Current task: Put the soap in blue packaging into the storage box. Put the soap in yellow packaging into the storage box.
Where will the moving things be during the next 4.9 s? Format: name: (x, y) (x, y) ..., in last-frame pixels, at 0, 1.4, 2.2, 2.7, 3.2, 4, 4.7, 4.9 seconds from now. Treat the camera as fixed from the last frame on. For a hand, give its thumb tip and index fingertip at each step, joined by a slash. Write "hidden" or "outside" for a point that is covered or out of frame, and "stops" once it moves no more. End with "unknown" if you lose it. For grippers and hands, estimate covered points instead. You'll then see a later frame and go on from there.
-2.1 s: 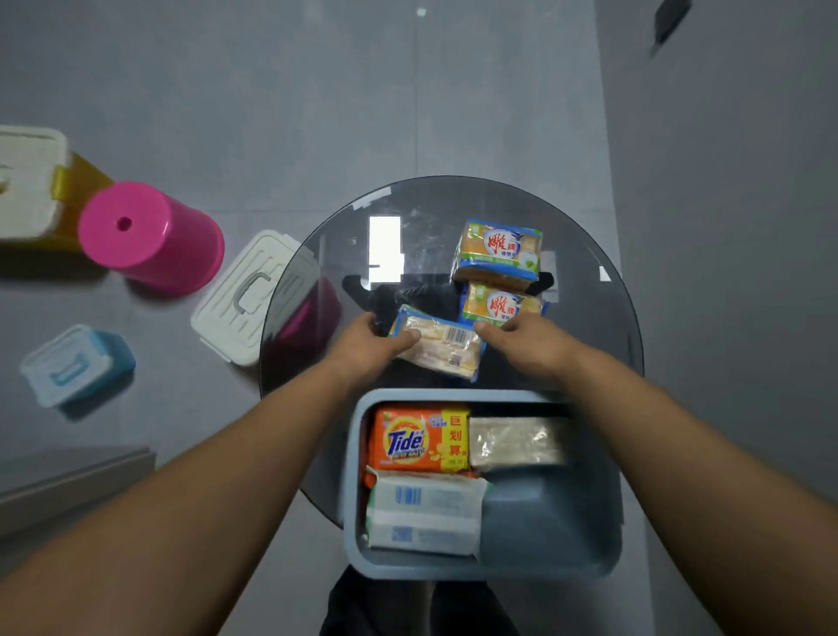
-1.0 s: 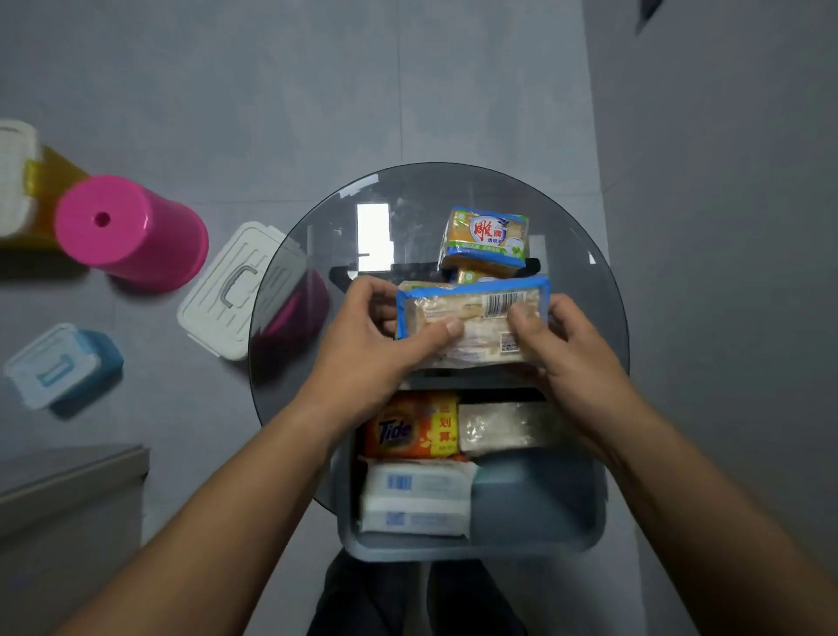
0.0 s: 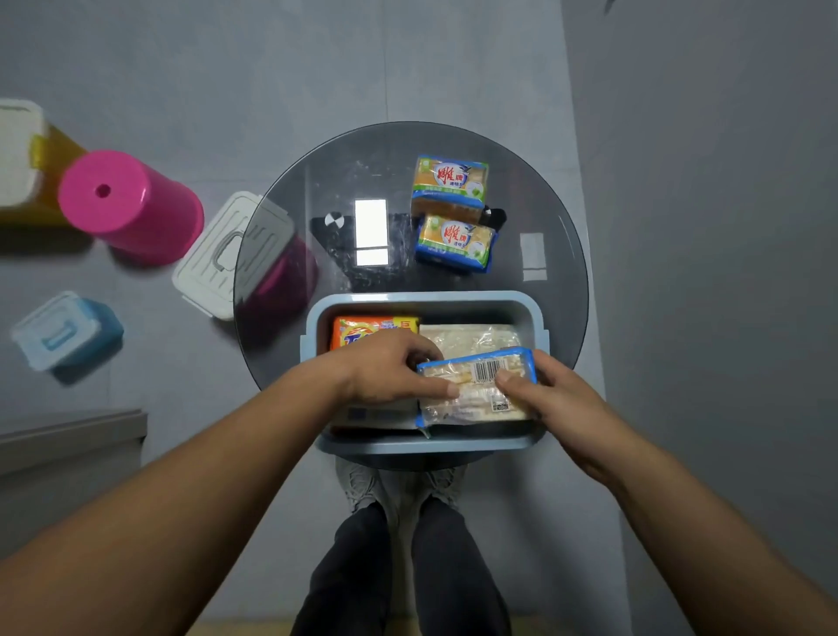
pale soap in transparent wrapper: (477, 388) (469, 399) (466, 406) (463, 402) stops
yellow soap bar with blue-edged wrapper: (456, 243) (456, 243) (456, 243) (456, 243) (456, 243) (456, 243) (465, 243) (488, 247)
left hand: (460, 388)/(450, 372) (467, 409)/(456, 381) (449, 390)/(445, 381) (441, 376)/(441, 373) (447, 366)/(435, 354) (418, 216)/(419, 231) (447, 196)/(444, 212) (452, 190)/(456, 213)
right hand: (496, 372)/(491, 357) (490, 337)/(472, 378) (493, 335)/(480, 373) (493, 335)/(479, 374) (505, 335)/(478, 360) (528, 192)/(500, 220) (503, 190)/(479, 210) (541, 196)/(508, 211)

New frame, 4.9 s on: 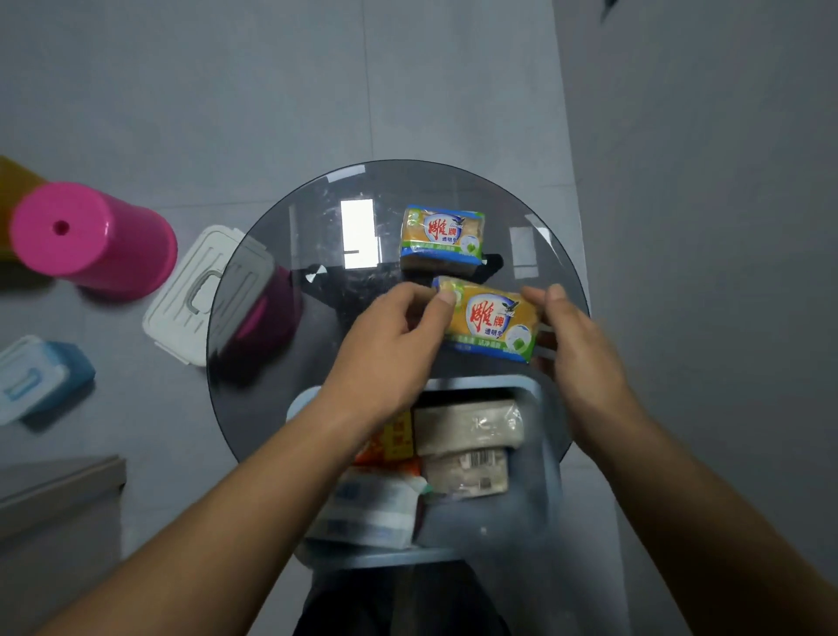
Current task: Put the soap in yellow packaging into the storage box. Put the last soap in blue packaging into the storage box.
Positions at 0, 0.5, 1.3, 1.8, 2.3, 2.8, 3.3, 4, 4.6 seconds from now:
yellow soap bar with blue-edged wrapper: (487, 320) (482, 417) (472, 479) (472, 486) (472, 486) (472, 486) (472, 486) hidden hidden
soap pack in blue and green wrapper: (443, 237) (443, 237) (443, 237) (443, 237) (443, 237) (442, 236) (466, 243) (484, 509) (482, 499)
left hand: (448, 291)/(453, 308) (426, 408)/(454, 440) (438, 441)/(441, 501) (428, 427)/(431, 427) (397, 259)/(397, 265) (424, 248)/(428, 238) (421, 248)/(442, 244) (452, 500)/(460, 512) (463, 510)/(448, 471)
right hand: (549, 287)/(512, 302) (575, 394)/(512, 406) (515, 481)/(504, 504) (492, 458)/(466, 483) (486, 265)/(475, 275) (462, 223)/(466, 236) (520, 233)/(493, 251) (539, 501)/(524, 505) (513, 495)/(514, 444)

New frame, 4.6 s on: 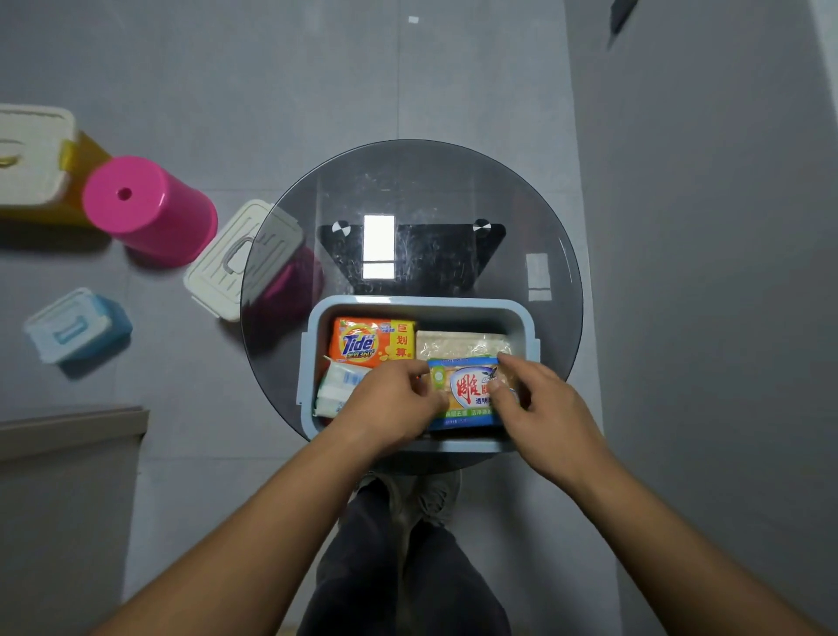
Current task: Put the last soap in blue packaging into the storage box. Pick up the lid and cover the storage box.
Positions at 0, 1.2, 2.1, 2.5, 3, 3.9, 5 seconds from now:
white lid with gray handle: (244, 260) (244, 260) (244, 260) (244, 260) (240, 256) (199, 204) (429, 369)
left hand: (451, 391)/(442, 370) (439, 385)/(434, 355) (283, 273)/(289, 283) (199, 278)/(202, 290) (189, 277)/(182, 291) (105, 238)/(113, 238) (324, 350)/(314, 336)
right hand: (494, 378)/(499, 347) (500, 373)/(491, 377) (419, 241)/(417, 256) (265, 195)/(271, 202) (213, 199)/(233, 197) (182, 127)/(225, 153) (532, 352)/(535, 344)

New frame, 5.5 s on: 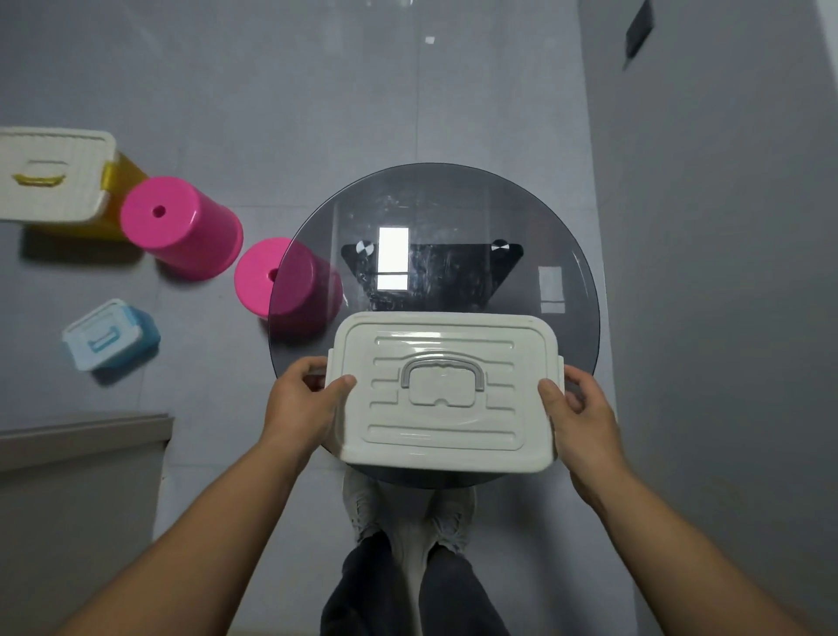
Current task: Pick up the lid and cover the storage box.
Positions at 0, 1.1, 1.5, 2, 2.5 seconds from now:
left hand: (349, 374)/(334, 361) (359, 378)/(334, 371) (357, 382)/(338, 380) (354, 377)/(348, 378) (353, 374)/(346, 384)

